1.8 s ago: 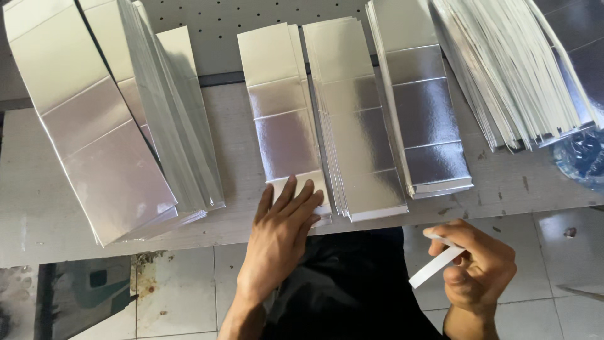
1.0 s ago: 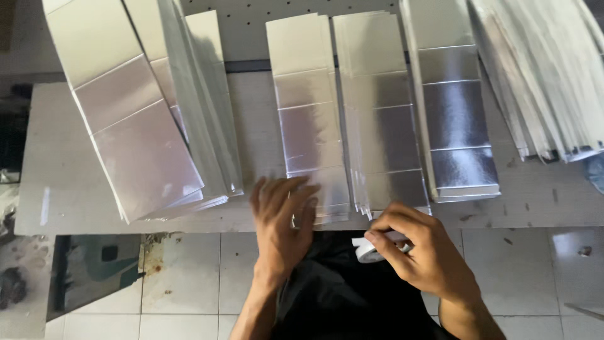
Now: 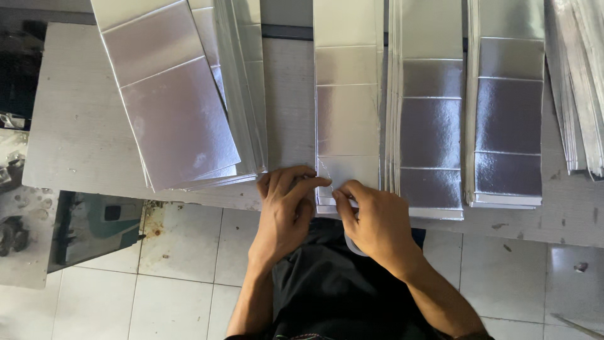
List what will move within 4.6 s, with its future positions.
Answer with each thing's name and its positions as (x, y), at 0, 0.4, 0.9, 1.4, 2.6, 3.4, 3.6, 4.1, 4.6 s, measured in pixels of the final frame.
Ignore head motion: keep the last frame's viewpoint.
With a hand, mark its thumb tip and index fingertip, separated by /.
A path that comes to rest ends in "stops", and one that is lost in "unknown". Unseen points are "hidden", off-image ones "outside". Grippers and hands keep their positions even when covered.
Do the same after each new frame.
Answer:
white tape roll: (361, 239) (357, 238) (358, 239) hidden (396, 214) (398, 232) (399, 232) (454, 274) (473, 263)
creased silver card sheet: (348, 96) (348, 96) (348, 96) (348, 96) (348, 96) (348, 96) (348, 96) (348, 96) (359, 89)
left hand: (307, 201)/(329, 183) (306, 198)/(328, 182) (311, 200)/(328, 183) (323, 200)/(328, 183) (329, 201)/(331, 184) (346, 191)/(357, 169) (379, 194)/(390, 156) (383, 196)/(385, 158) (369, 194)/(393, 173)
right hand: (335, 195)/(341, 200) (334, 195)/(337, 204) (334, 196)/(340, 200) (333, 198)/(342, 204) (374, 201)/(386, 205) (384, 196)/(384, 205) (387, 200)/(386, 206) (455, 290)/(434, 250) (515, 264)/(473, 244)

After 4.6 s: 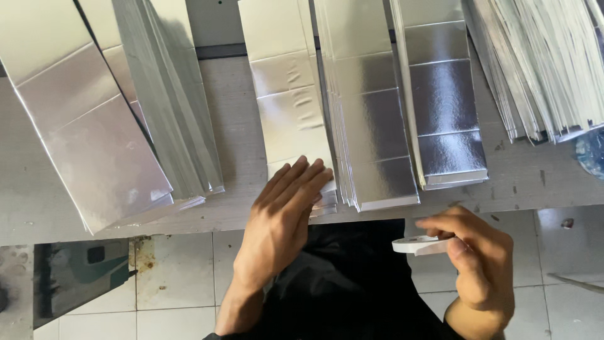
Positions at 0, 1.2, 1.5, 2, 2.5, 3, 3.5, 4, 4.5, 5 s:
white tape roll: (422, 246) (308, 239) (312, 244) (315, 244) (335, 232) (356, 220) (358, 212) (355, 210) (357, 225) (402, 255)
creased silver card sheet: (287, 96) (371, 100) stops
left hand: (312, 197)/(329, 173) (262, 212)/(278, 197) (263, 212)/(275, 197) (266, 211)/(276, 196) (276, 211)/(276, 194) (273, 211)/(277, 194) (282, 212)/(280, 194) (274, 205)/(282, 196) (327, 195)/(327, 157) (329, 190)/(325, 156)
right hand: (456, 240)/(421, 227) (291, 219)/(291, 223) (282, 207)/(286, 210) (283, 206)/(291, 205) (291, 205)/(297, 202) (328, 202)/(346, 200) (332, 204)/(345, 204) (331, 204)/(345, 205) (344, 197)/(348, 204) (379, 268)/(386, 249)

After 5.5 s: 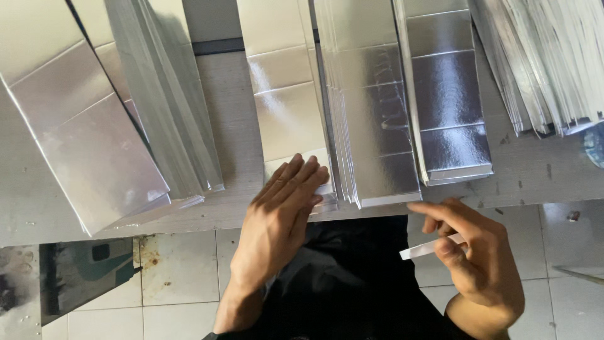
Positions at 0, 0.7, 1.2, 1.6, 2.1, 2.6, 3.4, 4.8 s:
white tape roll: (431, 247) (377, 253) (310, 238) (309, 238) (308, 235) (353, 209) (359, 220) (357, 223)
creased silver card sheet: (285, 93) (375, 95) stops
left hand: (317, 198)/(326, 172) (353, 198)/(366, 187) (260, 209)/(272, 196) (264, 206)/(273, 196) (275, 208)/(273, 194) (272, 208)/(276, 194) (279, 208)/(277, 193) (332, 187)/(323, 153)
right hand: (446, 244)/(412, 211) (359, 252)/(363, 250) (277, 204)/(288, 208) (277, 205)/(292, 211) (280, 205)/(293, 208) (327, 207)/(340, 195) (332, 197)/(350, 200) (342, 199)/(349, 207)

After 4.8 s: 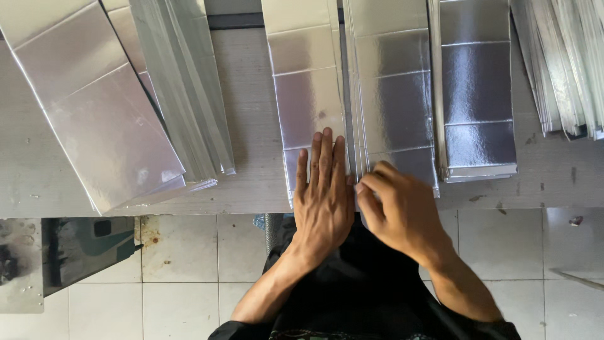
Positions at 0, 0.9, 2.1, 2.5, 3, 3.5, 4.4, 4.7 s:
white tape roll: (372, 215) (468, 246) (324, 230) (323, 228) (368, 202) (377, 204) stops
creased silver card sheet: (306, 81) (345, 73) (397, 83) stops
left hand: (349, 176)/(341, 140) (397, 190)/(404, 167) (274, 194)/(283, 183) (286, 193)/(282, 183) (284, 193)/(285, 181) (291, 193)/(287, 181) (293, 197)/(302, 172) (302, 187)/(307, 157)
right hand: (358, 190)/(364, 198) (535, 258)/(486, 187) (296, 192)/(307, 199) (294, 192)/(308, 199) (341, 203)/(359, 190) (348, 191)/(373, 193) (343, 190)/(372, 196) (347, 189)/(367, 192)

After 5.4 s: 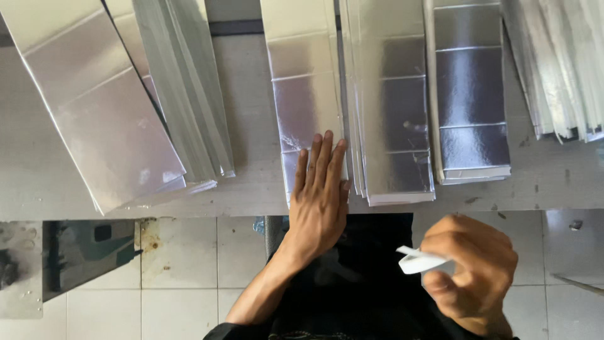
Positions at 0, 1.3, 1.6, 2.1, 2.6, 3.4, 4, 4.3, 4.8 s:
white tape roll: (425, 263) (384, 246) (331, 232) (334, 235) (334, 233) (371, 211) stops
left hand: (342, 180)/(342, 143) (325, 194)/(332, 173) (275, 198)/(290, 180) (273, 198)/(290, 179) (286, 194)/(290, 179) (285, 194)/(289, 178) (289, 195)/(291, 178) (327, 190)/(303, 173) (288, 196)/(297, 175)
right hand: (432, 278)/(424, 260) (381, 239)/(384, 253) (309, 202)/(310, 207) (302, 194)/(310, 198) (302, 195)/(314, 198) (343, 192)/(369, 190) stops

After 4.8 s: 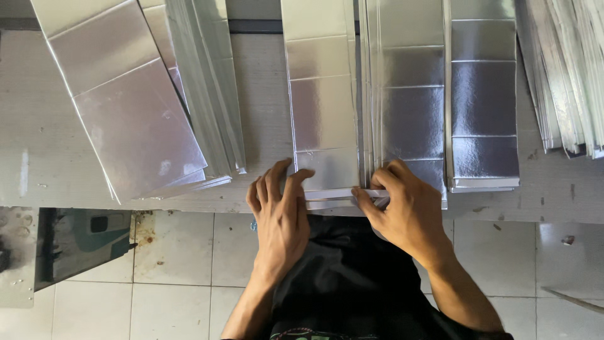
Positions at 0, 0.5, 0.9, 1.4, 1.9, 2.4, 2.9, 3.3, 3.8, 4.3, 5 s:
white tape roll: (381, 209) (384, 221) (444, 279) (476, 264) (475, 262) (491, 241) (496, 224) (494, 225) (413, 236) (335, 227) (333, 227)
creased silver card sheet: (322, 89) (322, 89) (322, 89) (322, 89) (327, 65) (406, 96) (407, 91) (407, 68) stops
stack of silver card sheets: (406, 97) (406, 97) (406, 97) (406, 97) (406, 97) (399, 99) (402, 94) (402, 72) stops
left hand: (300, 195)/(310, 174) (355, 183)/(363, 149) (363, 183)/(361, 145) (359, 199)/(358, 157) (349, 185)/(359, 161) (418, 217)/(435, 199) (407, 202)/(430, 187) (415, 178)/(436, 160) (322, 192)/(325, 173) (286, 194)/(298, 183) (294, 195)/(300, 182)
right hand: (354, 193)/(379, 197) (370, 182)/(374, 191) (435, 313)/(443, 285) (489, 273)/(472, 225) (505, 263)/(484, 222) (471, 204)/(515, 199) (456, 197)/(520, 174) (454, 190)/(524, 168) (404, 259)/(399, 170) (314, 193)/(321, 202) (311, 192)/(322, 197)

